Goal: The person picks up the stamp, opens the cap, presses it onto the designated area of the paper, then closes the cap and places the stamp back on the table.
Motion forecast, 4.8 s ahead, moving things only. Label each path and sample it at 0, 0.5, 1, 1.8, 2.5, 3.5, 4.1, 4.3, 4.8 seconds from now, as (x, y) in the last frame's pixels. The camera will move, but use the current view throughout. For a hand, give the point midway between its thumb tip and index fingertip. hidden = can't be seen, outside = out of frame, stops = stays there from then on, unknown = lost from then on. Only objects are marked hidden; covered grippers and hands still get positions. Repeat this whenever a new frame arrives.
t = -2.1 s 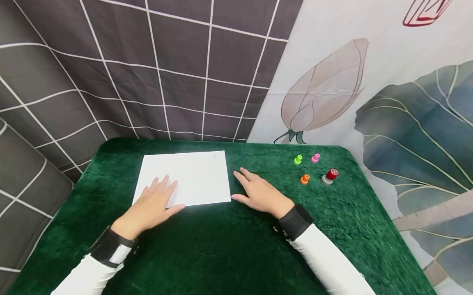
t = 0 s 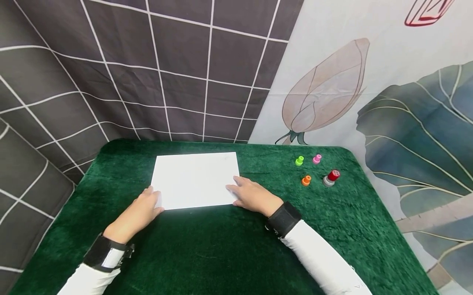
white sheet of paper: (196, 179) (207, 180) (218, 179) (234, 179) (246, 180) stops
orange stamp: (307, 179) (307, 179) (307, 179) (307, 179) (307, 179) hidden (305, 179) (304, 179) (282, 173)
orange stamp cap: (305, 184) (305, 184) (305, 184) (305, 184) (305, 184) hidden (303, 182) (303, 182) (277, 175)
left hand: (163, 206) (175, 203) (186, 202) (203, 202) (215, 201) (225, 198) (220, 197) (219, 196) (222, 187)
right hand: (232, 195) (243, 196) (255, 196) (271, 198) (283, 198) (297, 182) (307, 183) (306, 181) (283, 176)

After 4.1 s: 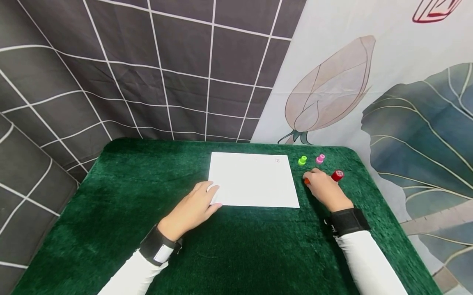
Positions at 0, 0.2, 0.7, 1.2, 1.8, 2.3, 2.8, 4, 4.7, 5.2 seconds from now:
orange stamp: (307, 179) (307, 179) (284, 173) (259, 166) (248, 166) stops
orange stamp cap: (306, 183) (305, 182) (279, 175) (253, 166) (240, 165) stops
left hand: (222, 197) (221, 196) (224, 187) (238, 170) (245, 166) (242, 168) (243, 169) (243, 168) (242, 167) (241, 165)
right hand: (310, 183) (309, 182) (285, 176) (261, 167) (249, 167) stops

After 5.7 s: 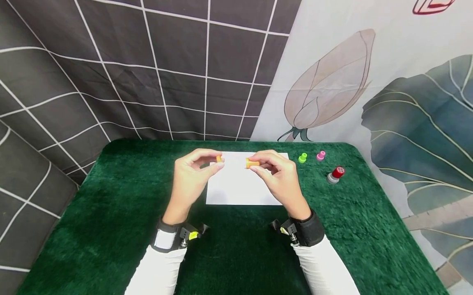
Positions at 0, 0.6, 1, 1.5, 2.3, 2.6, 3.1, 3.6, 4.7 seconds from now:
orange stamp: (253, 164) (236, 165) (227, 162) (221, 161) (217, 162) (217, 162) (218, 162) hidden (217, 158)
orange stamp cap: (219, 159) (204, 155) (198, 152) (197, 152) (196, 152) (197, 153) (197, 153) (198, 154) (194, 151)
left hand: (225, 159) (208, 153) (203, 152) (201, 151) (201, 152) (202, 152) (201, 152) (202, 152) (198, 150)
right hand: (253, 165) (236, 167) (228, 163) (221, 162) (220, 162) (219, 162) (221, 162) (220, 163) (218, 157)

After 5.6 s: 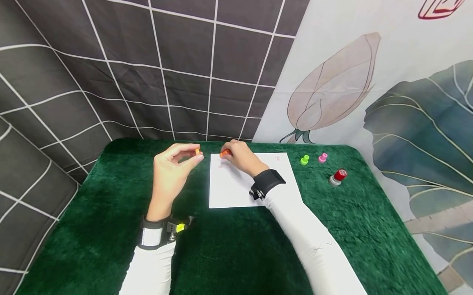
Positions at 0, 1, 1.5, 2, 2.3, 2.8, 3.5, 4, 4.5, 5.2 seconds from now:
orange stamp: (225, 153) (256, 167) (251, 171) (250, 172) (250, 173) (247, 171) (225, 165) (192, 159) (168, 156) (164, 160)
orange stamp cap: (197, 152) (227, 162) (239, 169) (242, 170) (241, 171) (239, 173) (222, 168) (189, 161) hidden hidden
left hand: (203, 150) (233, 162) (243, 169) (245, 171) (245, 172) (245, 174) (228, 166) (194, 159) (171, 155) (167, 159)
right hand: (225, 154) (256, 169) (252, 173) (249, 174) (248, 174) (251, 172) (249, 172) (255, 173) (270, 177) (285, 170)

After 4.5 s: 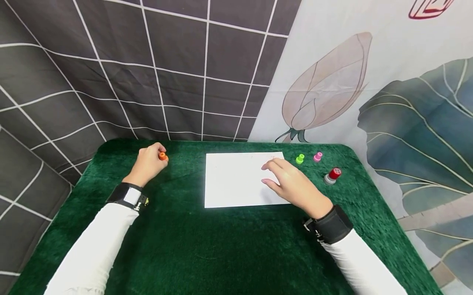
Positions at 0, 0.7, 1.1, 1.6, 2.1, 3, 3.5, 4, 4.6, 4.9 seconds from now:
green stamp: (301, 158) (301, 158) (300, 158) (300, 157) (299, 159) (286, 151) (270, 156) (257, 162) (251, 164) (250, 165)
green stamp cap: (299, 161) hidden hidden (298, 161) (298, 162) (281, 154) (264, 157) (249, 163) (243, 164) (241, 165)
left hand: (166, 155) (162, 160) (168, 154) (196, 179) (212, 194) (224, 179) (239, 170) (252, 165) (248, 165) (246, 166)
right hand: (265, 176) (280, 169) (297, 156) (301, 157) (302, 159) (287, 153) (271, 160) (260, 166) (255, 167) (253, 168)

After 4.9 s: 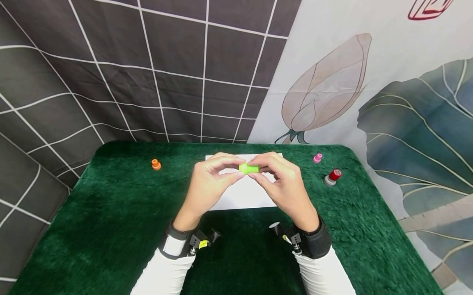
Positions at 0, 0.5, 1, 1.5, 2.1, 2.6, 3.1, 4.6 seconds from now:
green stamp: (251, 169) (250, 168) (249, 169) (256, 165) (240, 162) (233, 162) stops
green stamp cap: (242, 168) (241, 167) (240, 167) (223, 159) (216, 155) (214, 154) (214, 155) (220, 158)
left hand: (246, 168) (245, 167) (244, 167) (227, 159) (220, 155) (217, 155) (218, 155) (225, 159)
right hand: (253, 171) (253, 169) (252, 170) (257, 166) (241, 164) (234, 162) stops

